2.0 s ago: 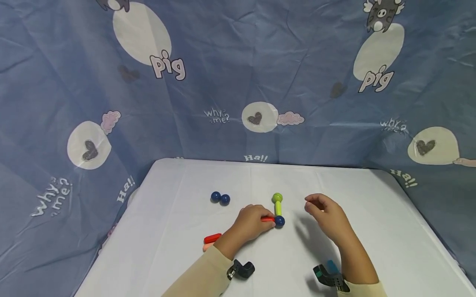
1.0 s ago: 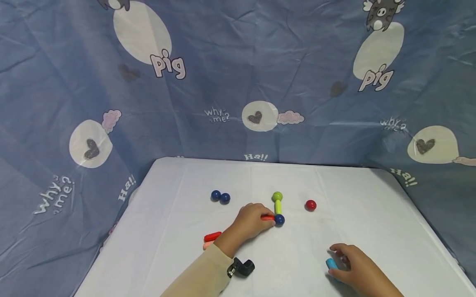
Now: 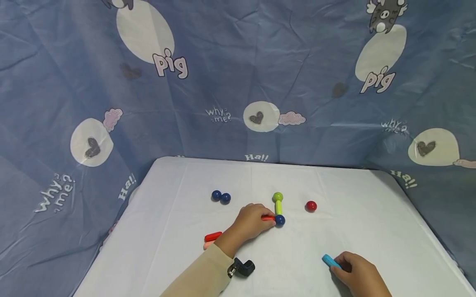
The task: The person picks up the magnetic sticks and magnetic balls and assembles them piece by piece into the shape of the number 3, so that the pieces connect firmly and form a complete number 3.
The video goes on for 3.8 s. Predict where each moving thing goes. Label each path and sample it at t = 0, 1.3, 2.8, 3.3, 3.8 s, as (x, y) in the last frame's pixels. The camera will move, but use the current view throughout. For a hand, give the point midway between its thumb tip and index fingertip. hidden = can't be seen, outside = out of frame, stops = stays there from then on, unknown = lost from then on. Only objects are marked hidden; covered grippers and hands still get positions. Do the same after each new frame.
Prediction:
light blue magnetic stick: (331, 262) (304, 204) (280, 181) stops
left hand: (270, 220) (255, 220) stops
right hand: (326, 268) (299, 207) (275, 185) stops

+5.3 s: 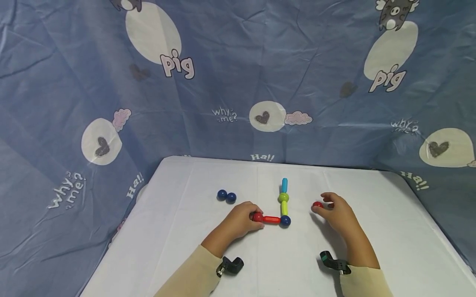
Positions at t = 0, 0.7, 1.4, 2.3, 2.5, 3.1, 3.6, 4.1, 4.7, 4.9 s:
red magnetic ball: (318, 206) (317, 206) (306, 197) (294, 175) (291, 174) (283, 175) (282, 179) stops
left hand: (259, 221) (259, 221) (258, 221) (258, 221) (259, 221) (259, 221) (258, 220) (238, 218) (209, 233) (208, 235)
right hand: (312, 202) (313, 206) (301, 196) (290, 176) (287, 174) (280, 174) (279, 177) stops

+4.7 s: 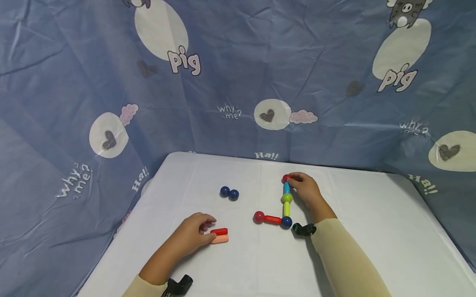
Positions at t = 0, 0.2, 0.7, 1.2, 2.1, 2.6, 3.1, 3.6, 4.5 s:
red magnetic stick: (219, 232) (219, 232) (219, 232) (219, 232) (237, 206) (251, 190) (262, 179) (270, 178) (275, 179)
left hand: (211, 229) (210, 231) (210, 232) (210, 233) (229, 207) (243, 192) (255, 179) (262, 179) (266, 178)

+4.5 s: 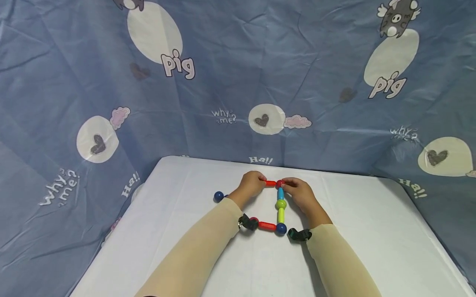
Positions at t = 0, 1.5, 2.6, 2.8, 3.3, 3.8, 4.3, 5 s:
dark blue magnetic ball: (219, 196) (219, 196) (219, 196) (219, 196) (219, 196) (220, 191) (231, 183) (250, 181)
left hand: (261, 182) (234, 183) (217, 193) (217, 195) (217, 196) (218, 191) (229, 182) (247, 181)

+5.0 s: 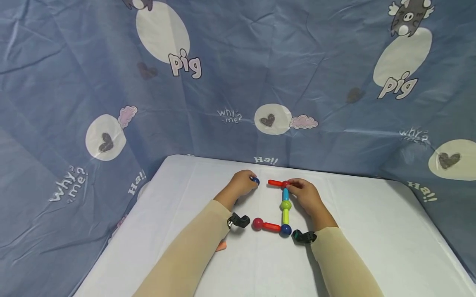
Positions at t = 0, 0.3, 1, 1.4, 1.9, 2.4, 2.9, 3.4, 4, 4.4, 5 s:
left hand: (251, 181) (258, 183) (260, 181) (259, 181) (257, 179) (257, 180) (257, 180) (256, 176) (232, 218) (217, 242) (211, 248)
right hand: (282, 184) (283, 183) (283, 184) (283, 184) (283, 185) (283, 199) (281, 204) stops

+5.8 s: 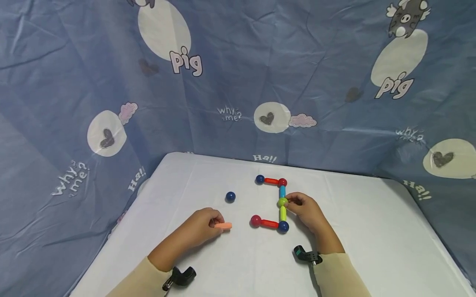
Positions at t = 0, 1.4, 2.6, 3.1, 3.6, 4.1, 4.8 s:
peach magnetic stick: (222, 226) (262, 198) (272, 199) stops
left hand: (217, 228) (257, 202) (267, 198) (265, 201) (256, 192) (234, 189) (228, 197)

